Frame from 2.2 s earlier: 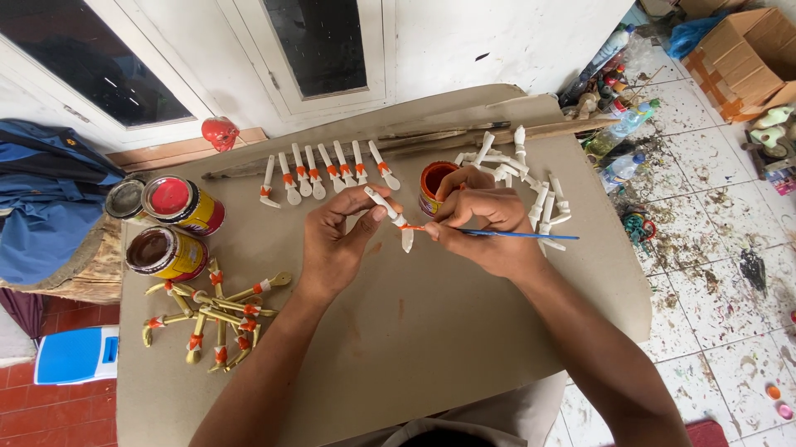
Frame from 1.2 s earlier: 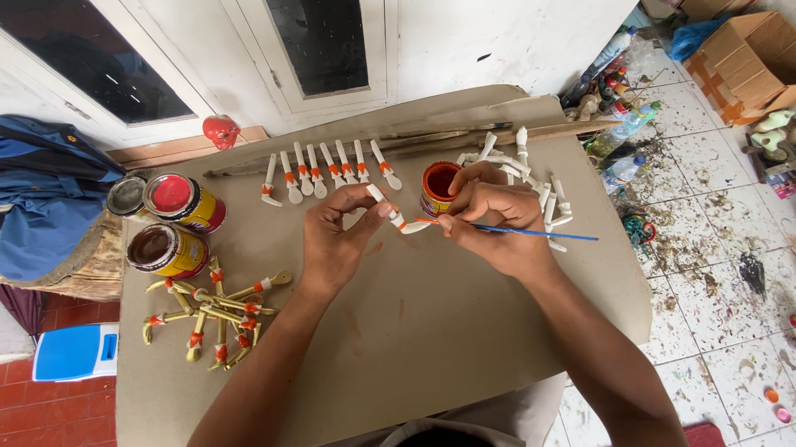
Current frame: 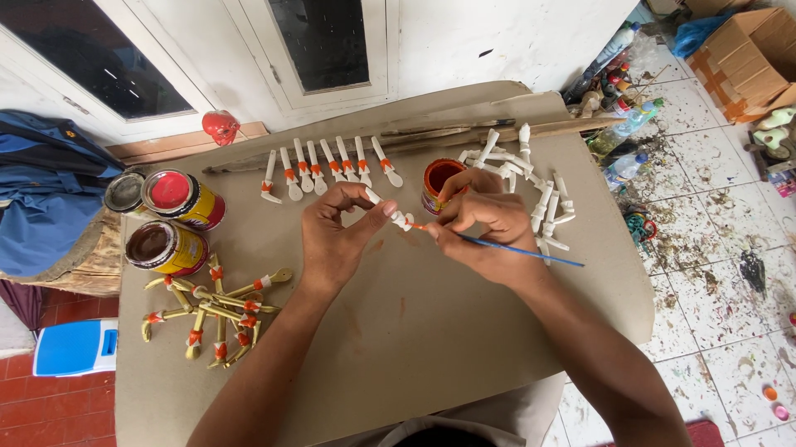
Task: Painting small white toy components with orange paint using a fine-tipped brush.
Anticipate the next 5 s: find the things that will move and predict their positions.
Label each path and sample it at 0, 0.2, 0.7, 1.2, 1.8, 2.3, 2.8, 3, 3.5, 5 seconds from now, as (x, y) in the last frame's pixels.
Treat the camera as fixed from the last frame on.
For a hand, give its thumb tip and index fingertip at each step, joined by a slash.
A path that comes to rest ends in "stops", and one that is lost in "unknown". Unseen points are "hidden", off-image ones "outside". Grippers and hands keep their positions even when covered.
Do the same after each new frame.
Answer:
blue fine-tipped paintbrush: (498, 246) (494, 247) (492, 249) (497, 245) (496, 243) (490, 253) (558, 190) (548, 159) (462, 157) (512, 186)
right hand: (431, 227)/(448, 240) (427, 227)/(446, 240) (422, 234)/(448, 249) (428, 226)/(447, 240) (428, 224)/(447, 238) (420, 236)/(445, 250) (491, 185)/(508, 174) (492, 168)/(495, 179) (438, 177)/(453, 166) (464, 210)/(470, 197)

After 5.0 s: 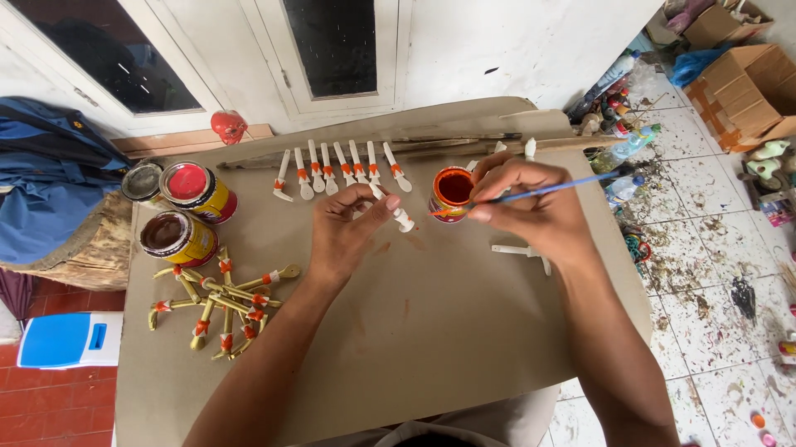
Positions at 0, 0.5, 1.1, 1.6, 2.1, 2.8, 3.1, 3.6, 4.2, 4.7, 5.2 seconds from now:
blue fine-tipped paintbrush: (522, 194) (502, 226) (499, 225) (499, 225) (491, 230) (494, 231) (494, 231) (489, 234) (495, 231) (497, 230) (503, 226)
right hand: (476, 215)/(482, 202) (436, 232)/(458, 235) (436, 228)/(457, 231) (437, 225)/(456, 230) (428, 223)/(451, 233) (430, 221)/(453, 233) (431, 220)/(454, 233) (425, 227)/(447, 238) (431, 222)/(456, 234) (433, 222)/(456, 233) (441, 218)/(465, 229)

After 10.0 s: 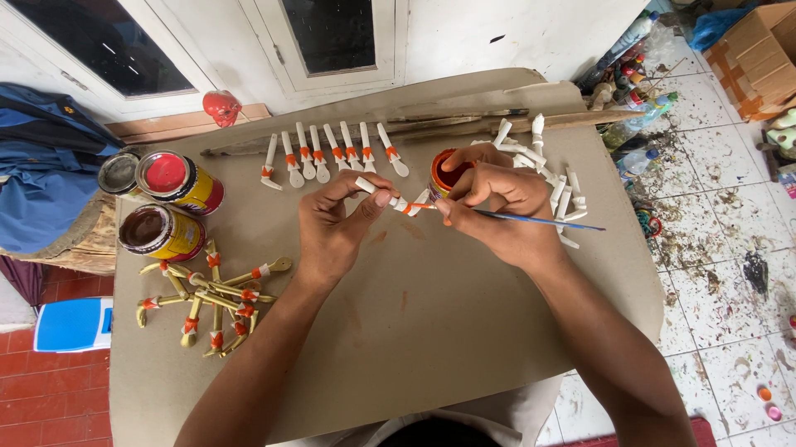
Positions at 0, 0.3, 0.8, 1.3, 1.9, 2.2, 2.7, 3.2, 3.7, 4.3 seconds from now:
blue fine-tipped paintbrush: (510, 217) (509, 216) (509, 216) (510, 220) (501, 227) (499, 234) stops
left hand: (392, 195)/(389, 193) (393, 195)/(390, 193) (393, 197)/(391, 192) (396, 195)/(381, 198) (397, 195)/(378, 198) (394, 196)/(374, 199) (395, 196)/(372, 201) stops
right hand: (438, 206)/(462, 219) (438, 207)/(462, 219) (437, 206)/(463, 221) (439, 206)/(467, 222) (435, 210)/(460, 226) (428, 218)/(455, 233) stops

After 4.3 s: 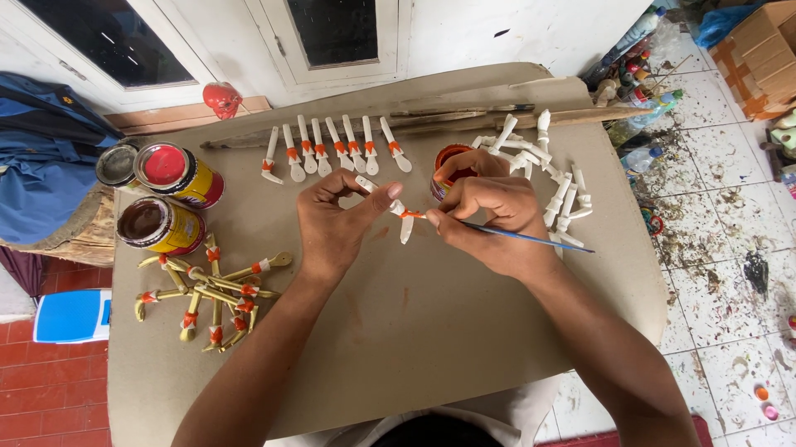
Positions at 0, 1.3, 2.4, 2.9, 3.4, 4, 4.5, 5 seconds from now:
right hand: (430, 213)/(455, 232) (433, 208)/(458, 224) (437, 209)/(459, 225) (442, 211)/(462, 221) (428, 231)/(449, 233) (426, 225)/(450, 234) stops

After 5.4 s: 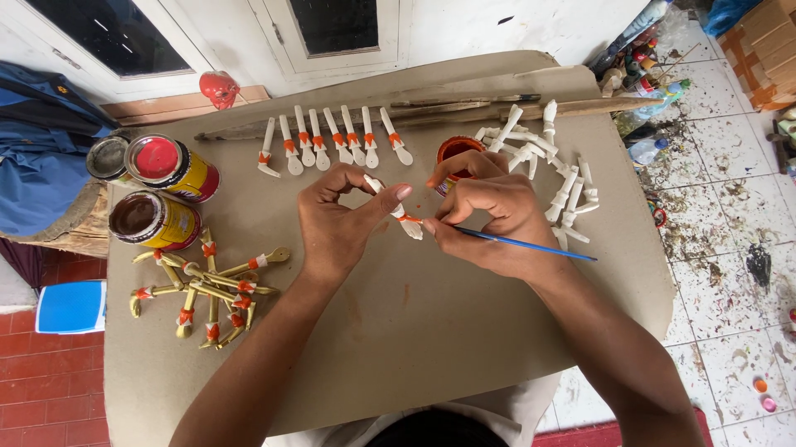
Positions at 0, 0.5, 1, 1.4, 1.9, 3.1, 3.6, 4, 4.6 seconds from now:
blue fine-tipped paintbrush: (500, 238) (501, 242) (497, 244) (497, 245) (496, 245) (506, 241) (512, 239) (511, 236) (515, 232)

